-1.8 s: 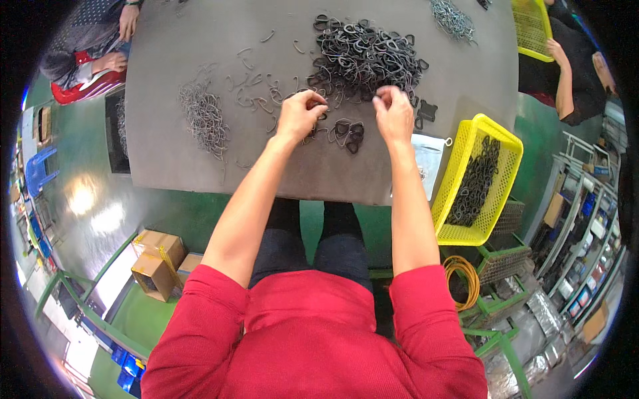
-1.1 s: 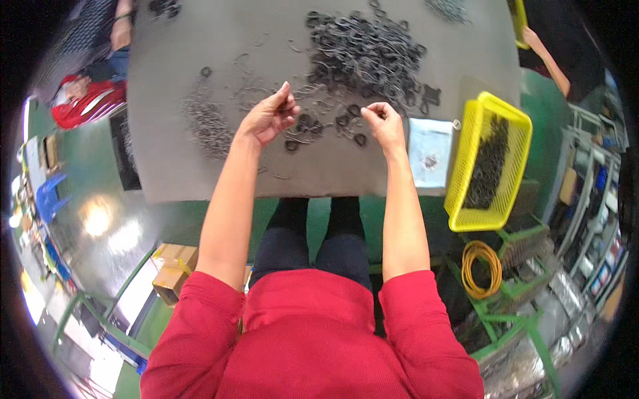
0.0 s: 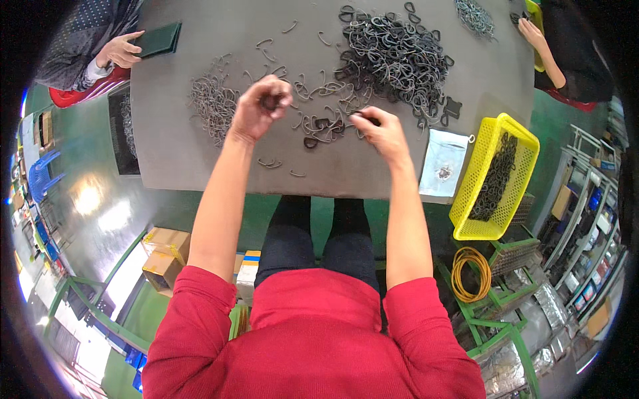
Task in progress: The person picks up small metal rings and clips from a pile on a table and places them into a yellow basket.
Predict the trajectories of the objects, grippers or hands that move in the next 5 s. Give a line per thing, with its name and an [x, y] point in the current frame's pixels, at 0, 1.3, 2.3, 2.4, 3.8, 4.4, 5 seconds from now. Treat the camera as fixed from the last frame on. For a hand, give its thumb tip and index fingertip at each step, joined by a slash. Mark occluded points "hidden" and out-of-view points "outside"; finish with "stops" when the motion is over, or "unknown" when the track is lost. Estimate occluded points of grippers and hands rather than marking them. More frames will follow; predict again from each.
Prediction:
pile of gray wire clips: [215, 103] [215, 103] [215, 103] [215, 103] [234, 107] [231, 101] [231, 101]
handful of black D-rings: [270, 102] [305, 113] [251, 146] [255, 146] hidden hidden hidden
handful of black D-rings: [367, 119] [344, 121] [313, 138] [314, 140] hidden hidden hidden
left hand: [269, 76]/[277, 88] [311, 117]/[304, 113] [258, 130]/[263, 125] [263, 129]/[269, 125] [312, 109]/[318, 88] [383, 53]/[381, 33] [352, 62]/[357, 51]
right hand: [354, 120]/[357, 120] [340, 126]/[347, 118] [303, 141]/[317, 137] [306, 142]/[319, 140] [398, 154]/[405, 141] [370, 77]/[413, 43] [418, 93]/[428, 81]

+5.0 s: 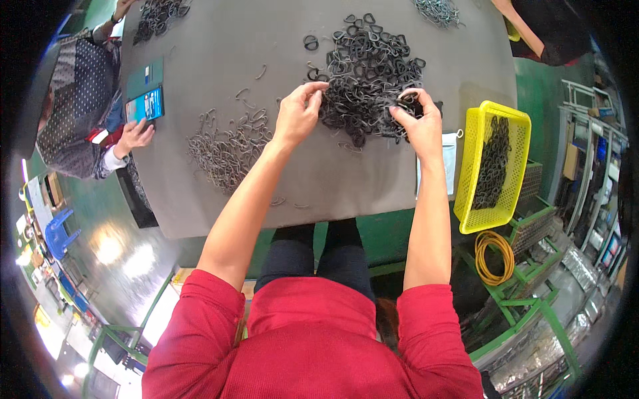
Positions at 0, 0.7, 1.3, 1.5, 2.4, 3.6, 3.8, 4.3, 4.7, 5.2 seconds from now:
handful of black D-rings: hidden hidden hidden hidden [288, 151] [290, 159] [305, 155] [288, 181] [289, 189] [322, 181]
handful of black D-rings: hidden hidden hidden [393, 162] [359, 153] [304, 132] [305, 131] [332, 133] [327, 143] [404, 159]
left hand: [325, 95]/[327, 82] [312, 146]/[311, 137] [342, 168]/[345, 157] [326, 167]/[326, 156] [288, 141]/[289, 138] [277, 130]/[281, 136] [313, 152]/[301, 144] [284, 163]/[296, 170] [275, 168]/[291, 173] [330, 179]/[319, 175]
right hand: [392, 110]/[400, 95] [365, 148]/[362, 141] [381, 154]/[380, 147] [385, 153]/[384, 152] [361, 154]/[366, 153] [304, 133]/[310, 126] [308, 128]/[311, 125] [326, 141]/[329, 135] [323, 150]/[327, 142] [394, 138]/[397, 148]

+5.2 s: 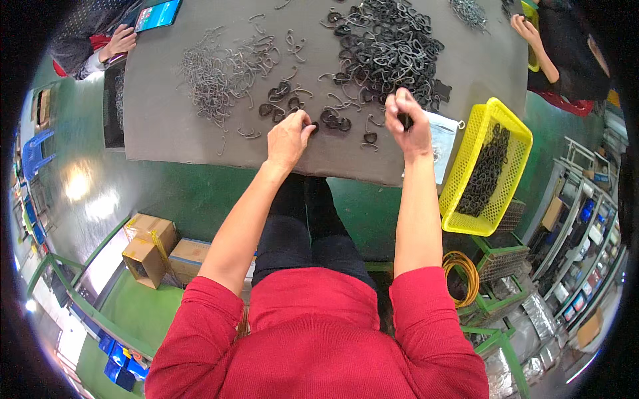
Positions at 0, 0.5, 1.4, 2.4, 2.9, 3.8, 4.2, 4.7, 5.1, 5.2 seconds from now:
handful of black D-rings: [308, 127] [319, 124] [321, 114] [320, 110] [239, 105] [255, 98] [244, 106] [237, 122] [273, 117] [272, 118]
handful of black D-rings: [404, 120] [386, 141] [335, 117] [367, 123] [318, 78] [317, 97] [312, 93] [329, 115] [300, 125] [318, 129]
left hand: [317, 128]/[306, 122] [335, 129]/[323, 125] [322, 114]/[323, 100] [330, 112]/[322, 104] [237, 91]/[246, 87] [259, 97]/[260, 90] [260, 103]/[254, 99] [241, 101]/[248, 103] [284, 117]/[268, 116] [275, 121]/[262, 121]
right hand: [399, 95]/[400, 108] [376, 138]/[387, 137] [334, 124]/[344, 114] [360, 105]/[358, 105] [301, 81]/[308, 79] [300, 102]/[308, 99] [301, 97]/[310, 84] [308, 115]/[313, 115] [295, 129]/[308, 125] [310, 134]/[320, 134]

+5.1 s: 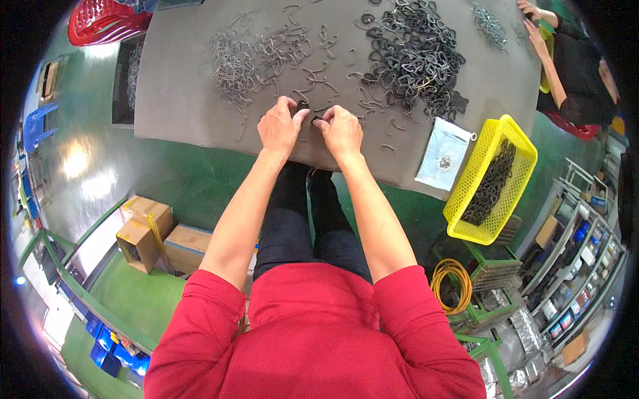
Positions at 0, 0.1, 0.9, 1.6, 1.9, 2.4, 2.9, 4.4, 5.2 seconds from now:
handful of black D-rings: [321, 120] [340, 126] [493, 183] hidden hidden hidden hidden hidden hidden
handful of black D-rings: hidden hidden hidden [372, 52] [370, 69] [398, 61] [395, 59] [357, 61] [383, 73]
handful of black D-rings: hidden hidden hidden hidden [356, 40] [352, 42] [332, 26] [318, 37] [289, 45]
left hand: [308, 109]/[291, 107] [298, 112]/[284, 111] [408, 152]/[425, 137] [350, 33]/[358, 21] [352, 35]/[362, 25] [347, 39]/[345, 27] [350, 28]/[345, 29] [329, 19]/[332, 29] [296, 33]/[304, 34]
right hand: [317, 123]/[329, 120] [332, 129]/[341, 130] [487, 179]/[500, 176] [368, 61]/[374, 53] [368, 68]/[374, 61] [398, 48]/[394, 45] [387, 53]/[388, 49] [348, 59]/[358, 57] [379, 59]/[377, 61]

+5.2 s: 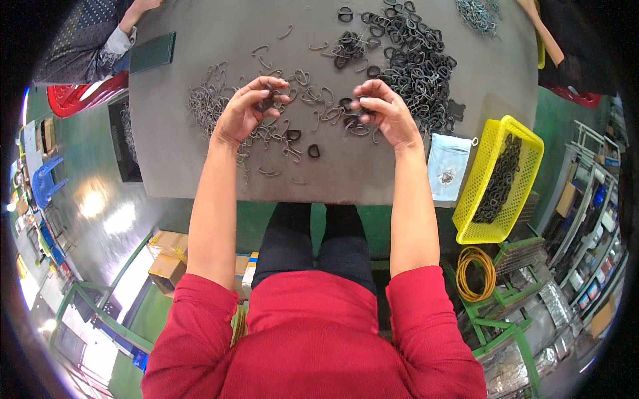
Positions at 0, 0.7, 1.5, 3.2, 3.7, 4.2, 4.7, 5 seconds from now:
pile of gray wire clips: [220, 108] [220, 108] [220, 108] [251, 112] [228, 101] stops
handful of black D-rings: [367, 106] [359, 115] [387, 138] hidden hidden hidden hidden hidden
handful of black D-rings: [265, 101] [282, 133] [258, 147] hidden hidden hidden hidden hidden
handful of black D-rings: hidden hidden hidden hidden hidden [318, 6] [326, 65] [283, 56]
handful of black D-rings: hidden hidden hidden hidden [363, 61] [387, 48] [358, 26] [359, 31]
left hand: [268, 87]/[277, 83] [297, 133]/[287, 129] [277, 141]/[270, 144] [336, 138]/[322, 111] [312, 45]/[311, 21] outside/[322, 1] [329, 68]/[318, 56] [303, 54]/[292, 49]
right hand: [361, 93]/[360, 92] [355, 117]/[366, 110] [376, 135]/[389, 137] [427, 109]/[429, 93] [352, 65]/[352, 57] [367, 46]/[372, 38] [345, 25]/[360, 20] [349, 31]/[365, 26]

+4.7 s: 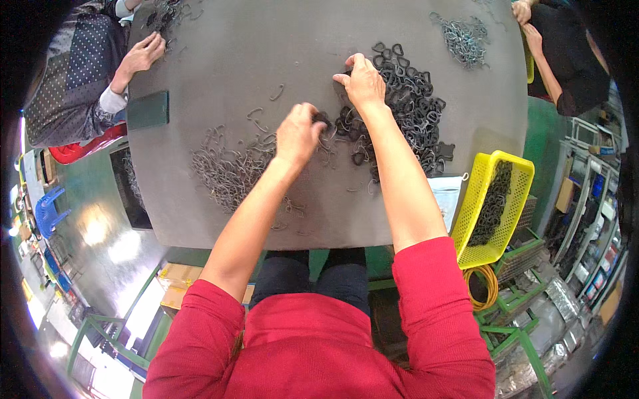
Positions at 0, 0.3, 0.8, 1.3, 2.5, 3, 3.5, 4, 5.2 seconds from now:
handful of black D-rings: [319, 121] [278, 116] [286, 92] [301, 115] [277, 149] [289, 161] [291, 146] [293, 144] [344, 157]
handful of black D-rings: [348, 74] [350, 79] [380, 108] [360, 98] [316, 102] [346, 129] [360, 131] [394, 127] [403, 166]
left hand: [323, 124]/[312, 112] [297, 112]/[286, 107] [298, 84]/[286, 78] [314, 111]/[300, 109] [295, 143]/[286, 145] [300, 162]/[297, 161] [301, 145]/[304, 144] [296, 116]/[307, 127] [357, 160]/[349, 155]
right hand: [335, 74]/[350, 66] [340, 81]/[355, 73] [371, 93]/[369, 95] [344, 97]/[350, 97] [304, 102]/[314, 96] [346, 128]/[351, 117] [359, 131]/[366, 125] [379, 120]/[381, 118] [388, 151]/[389, 151]

